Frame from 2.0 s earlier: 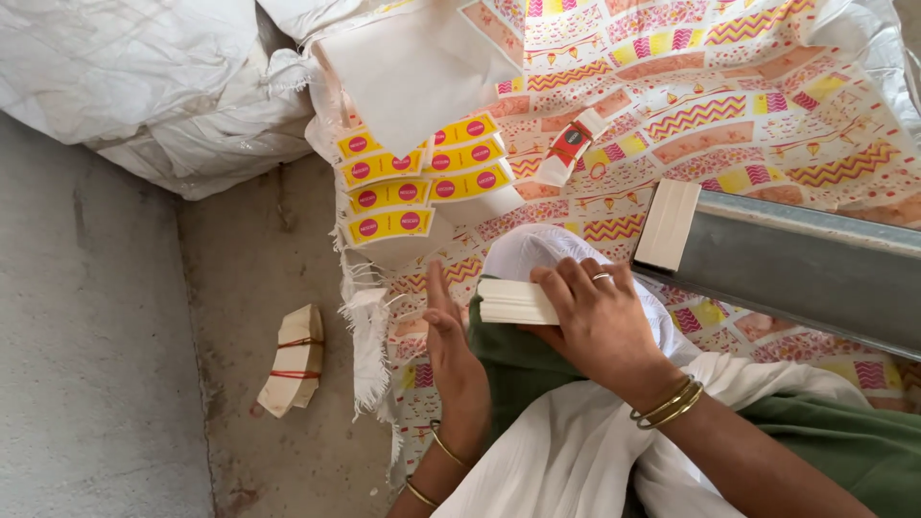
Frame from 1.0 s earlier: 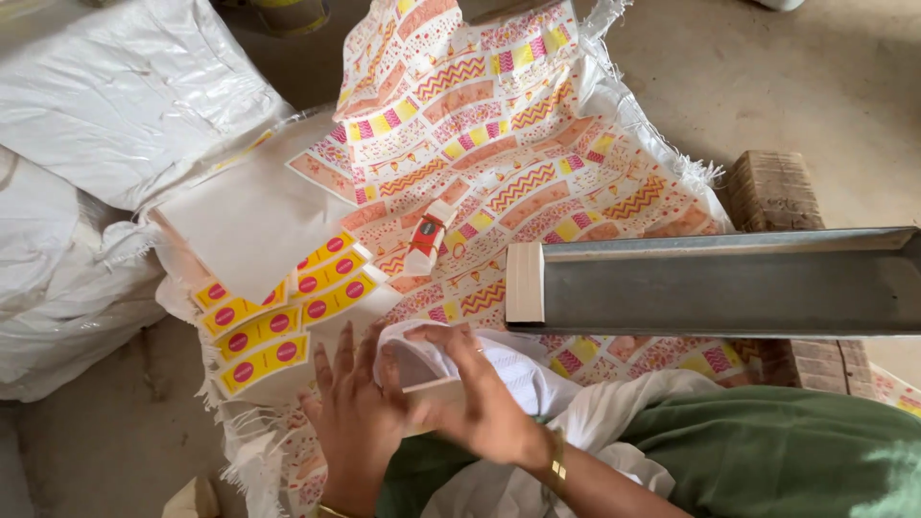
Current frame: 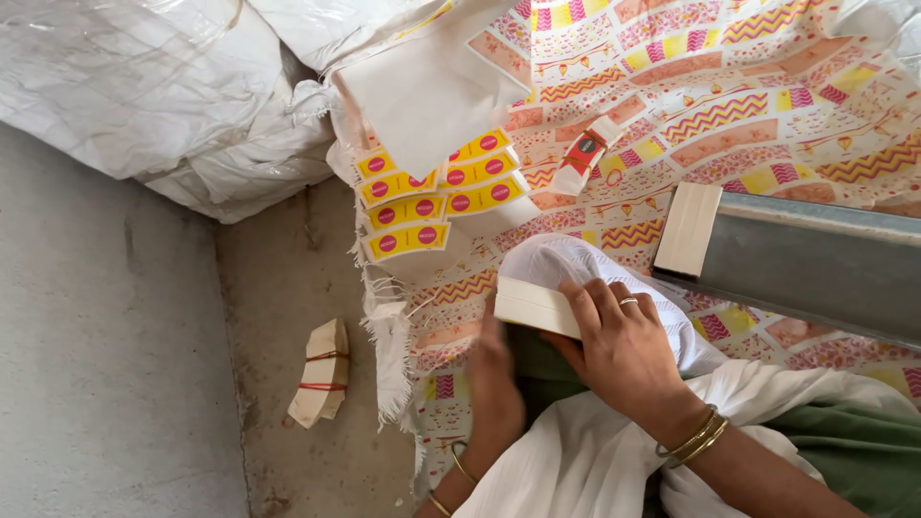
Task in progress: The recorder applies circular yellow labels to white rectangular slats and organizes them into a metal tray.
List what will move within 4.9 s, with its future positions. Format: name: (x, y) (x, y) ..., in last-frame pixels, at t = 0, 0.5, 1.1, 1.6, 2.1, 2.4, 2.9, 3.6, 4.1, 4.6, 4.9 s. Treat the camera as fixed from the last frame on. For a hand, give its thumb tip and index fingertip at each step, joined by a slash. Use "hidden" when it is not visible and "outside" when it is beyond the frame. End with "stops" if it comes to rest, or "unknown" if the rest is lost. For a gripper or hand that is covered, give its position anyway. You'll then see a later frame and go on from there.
stack of yellow printed paper blanks: (547, 309) (555, 308) (570, 317) (596, 271) (728, 232) (570, 264) (547, 284) (783, 214) (752, 205) (744, 200) (742, 193)
left hand: (489, 339)/(484, 286) (481, 264)/(524, 220) (558, 267)/(539, 247) (507, 273)/(512, 248) (528, 210)/(528, 206) (480, 223)/(483, 220) (493, 296)/(492, 250) (733, 169)/(722, 134) (718, 259)/(724, 183) (698, 250)/(732, 185) (705, 259)/(746, 184)
right hand: (548, 336)/(568, 284) (546, 334)/(566, 287) (547, 337)/(571, 290) (586, 303)/(632, 275) (716, 257)/(760, 249) (552, 300)/(595, 257) (533, 316)/(564, 263) (751, 219)/(796, 225) (759, 183)/(770, 198) (751, 190)/(748, 191) (751, 187)/(746, 188)

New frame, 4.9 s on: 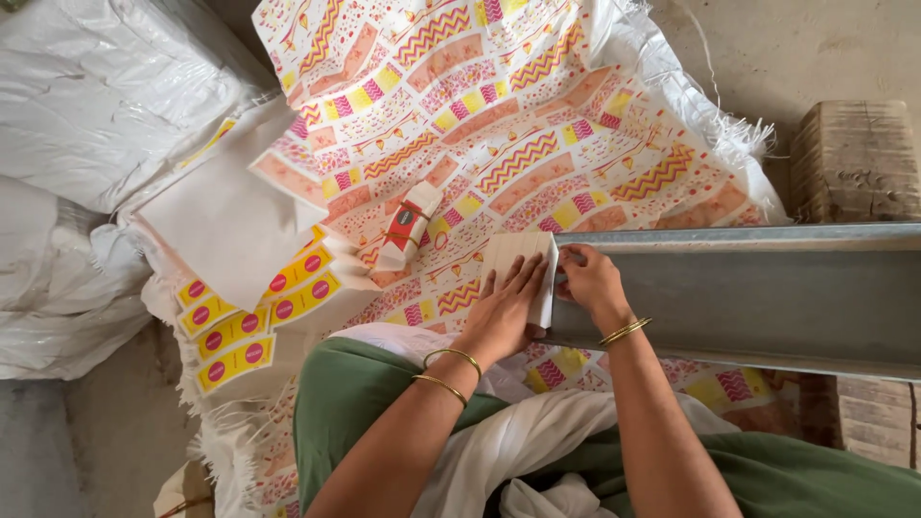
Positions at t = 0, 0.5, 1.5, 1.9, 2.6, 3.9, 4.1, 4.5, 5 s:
stack of yellow printed paper blanks: (537, 276) (534, 277) (524, 276) (529, 273) (538, 293) (527, 312) stops
stack of yellow printed paper blanks: (204, 307) (204, 307) (204, 307) (204, 307) (204, 307) (187, 317) (191, 316) (191, 420) outside
left hand: (536, 338)/(546, 260) (532, 266)/(502, 218) (503, 328)/(513, 292) (507, 303)/(509, 264) (553, 273)/(531, 237) (212, 326)/(169, 311) (167, 328)/(162, 307) (131, 451)/(138, 416) outside/(240, 504)
right hand: (563, 253)/(564, 250) (557, 267)/(556, 243) (544, 273)/(548, 243) (543, 278)/(547, 242) (550, 291)/(552, 249) (208, 298)/(201, 300) (207, 292)/(211, 300) (212, 336)/(203, 371) outside/(330, 480)

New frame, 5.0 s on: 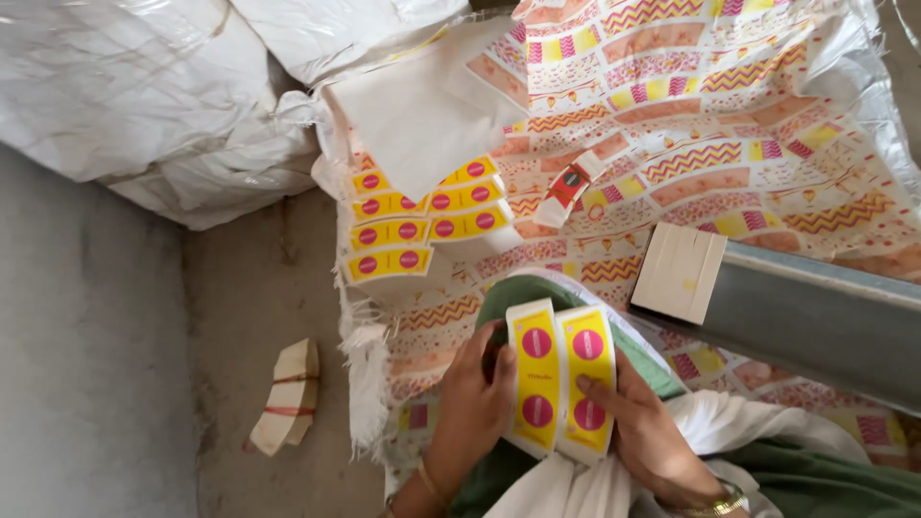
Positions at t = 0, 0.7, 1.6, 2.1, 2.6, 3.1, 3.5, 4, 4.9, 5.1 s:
stack of yellow printed paper blanks: (561, 378) (617, 399) (559, 349) (543, 346) (564, 351) (587, 355) (551, 353) (544, 348) (615, 317) (738, 278)
left hand: (515, 350)/(506, 334) (603, 364)/(600, 339) (548, 402)/(516, 338) (464, 361)/(474, 312) (557, 312)/(524, 268) (550, 303)/(533, 270) (468, 286)/(474, 256) (465, 349)/(484, 304) (576, 317)/(605, 282) (703, 258)/(738, 215)
right hand: (589, 380)/(578, 342) (655, 382)/(636, 372) (594, 386)/(579, 323) (570, 368)/(559, 317) (563, 376)/(560, 318) (695, 320)/(613, 276) (563, 378)/(563, 311) (559, 369)/(560, 318) (624, 353)/(648, 300) (733, 309)/(750, 277)

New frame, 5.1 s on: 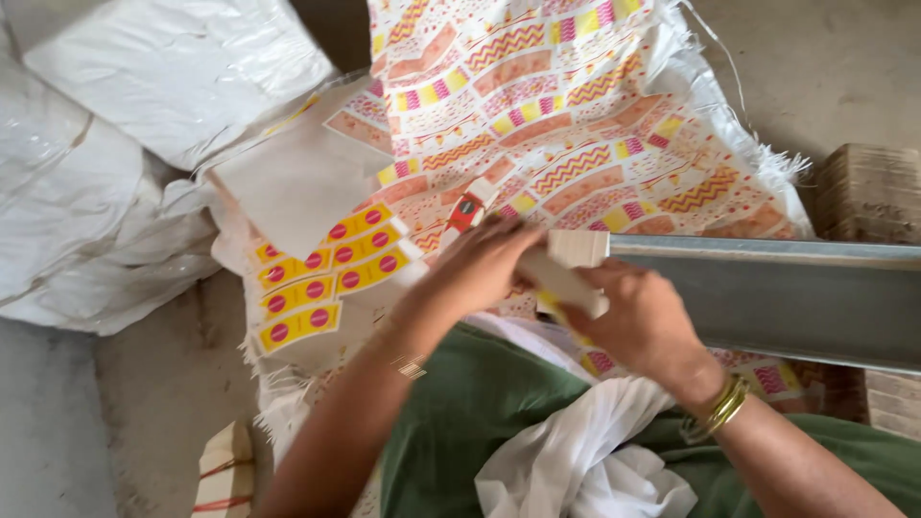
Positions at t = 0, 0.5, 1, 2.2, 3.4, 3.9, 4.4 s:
stack of yellow printed paper blanks: (561, 283) (632, 261) (619, 269) (603, 280) (606, 249) (615, 280) (609, 271)
left hand: (528, 272)/(542, 229) (607, 268)/(595, 227) (608, 322)/(612, 248) (626, 271)/(609, 230) (619, 266)/(602, 230) (343, 270)/(354, 269) (345, 293)/(294, 249)
right hand: (559, 313)/(568, 280) (616, 265)/(646, 269) (642, 241)/(644, 241) (611, 277)/(614, 241) (614, 275)/(617, 237) (627, 279)/(622, 255) (588, 293)/(580, 274)

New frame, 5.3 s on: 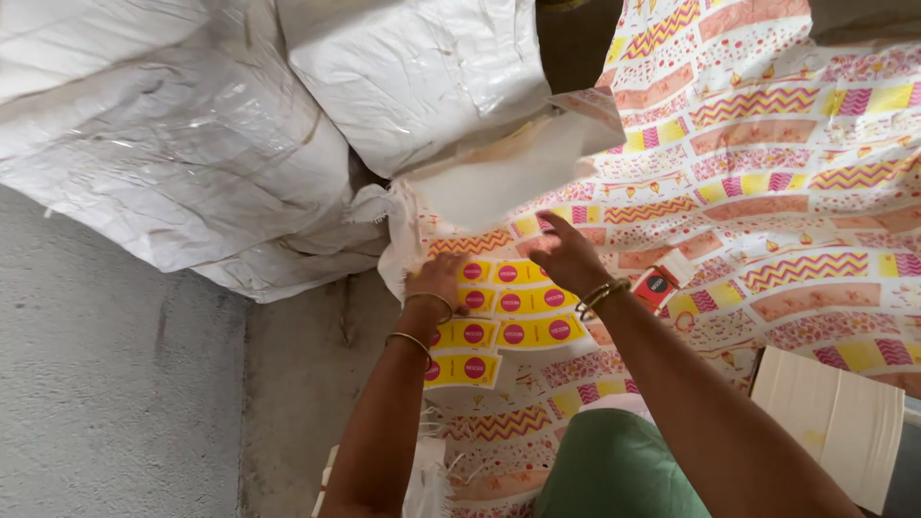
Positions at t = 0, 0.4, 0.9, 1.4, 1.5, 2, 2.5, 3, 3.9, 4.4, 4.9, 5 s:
stack of yellow printed paper blanks: (532, 299) (529, 294) (528, 293) (522, 300) (514, 296) (528, 276) (534, 281) (535, 270) outside outside outside outside
left hand: (469, 313)/(463, 257) (478, 292)/(463, 261) (473, 291)/(458, 270) (466, 290)/(457, 271) (467, 285)/(457, 262) (463, 284)/(457, 255) (466, 276)/(458, 249) (464, 265)/(456, 243) outside outside outside outside
right hand: (534, 255)/(546, 217) (556, 286)/(562, 283) (542, 246)/(542, 269) (530, 248)/(550, 250) (521, 250)/(534, 254) (534, 232)/(543, 247) (541, 242)/(552, 256) (543, 225)/(556, 241) outside outside outside outside

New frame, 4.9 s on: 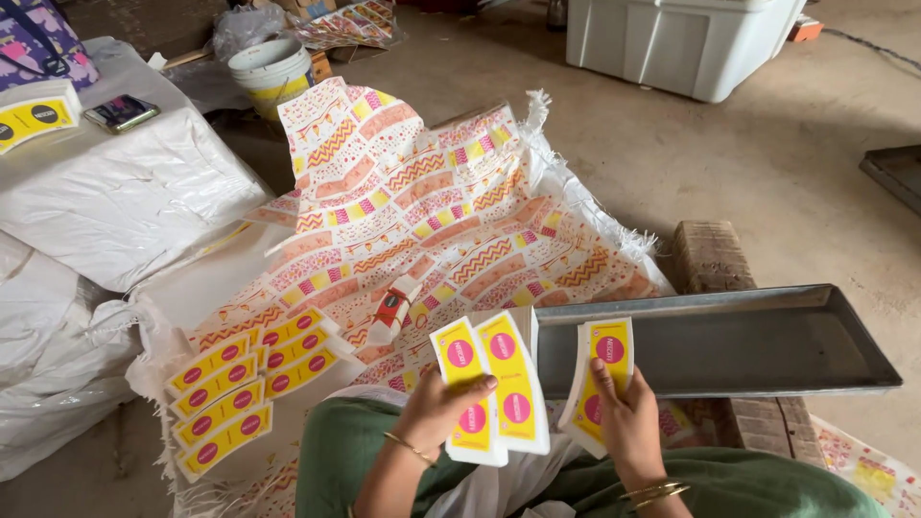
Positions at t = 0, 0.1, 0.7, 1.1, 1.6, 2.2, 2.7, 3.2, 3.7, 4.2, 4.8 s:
stack of yellow printed paper blanks: (511, 388) (522, 394) (569, 383) (454, 378) (536, 398) (312, 484) (322, 480) (357, 451) (371, 451) (326, 461) (332, 463)
left hand: (499, 386)/(499, 377) (502, 385)/(505, 376) (549, 364)/(528, 359) (438, 340)/(448, 338) (533, 368)/(510, 343) outside/(257, 485) outside/(260, 469) (335, 409)/(306, 382) (340, 416)/(326, 384) (217, 497)/(244, 453) (240, 499)/(273, 446)
right hand: (595, 363)/(590, 371) (598, 362)/(586, 370) (562, 383)/(572, 386) (564, 378)/(548, 376) (550, 393)/(527, 390) (369, 477)/(330, 439) (334, 499)/(317, 447) (359, 480)/(347, 420) (356, 459)/(348, 394) (334, 489)/(336, 426) (350, 485)/(348, 434)

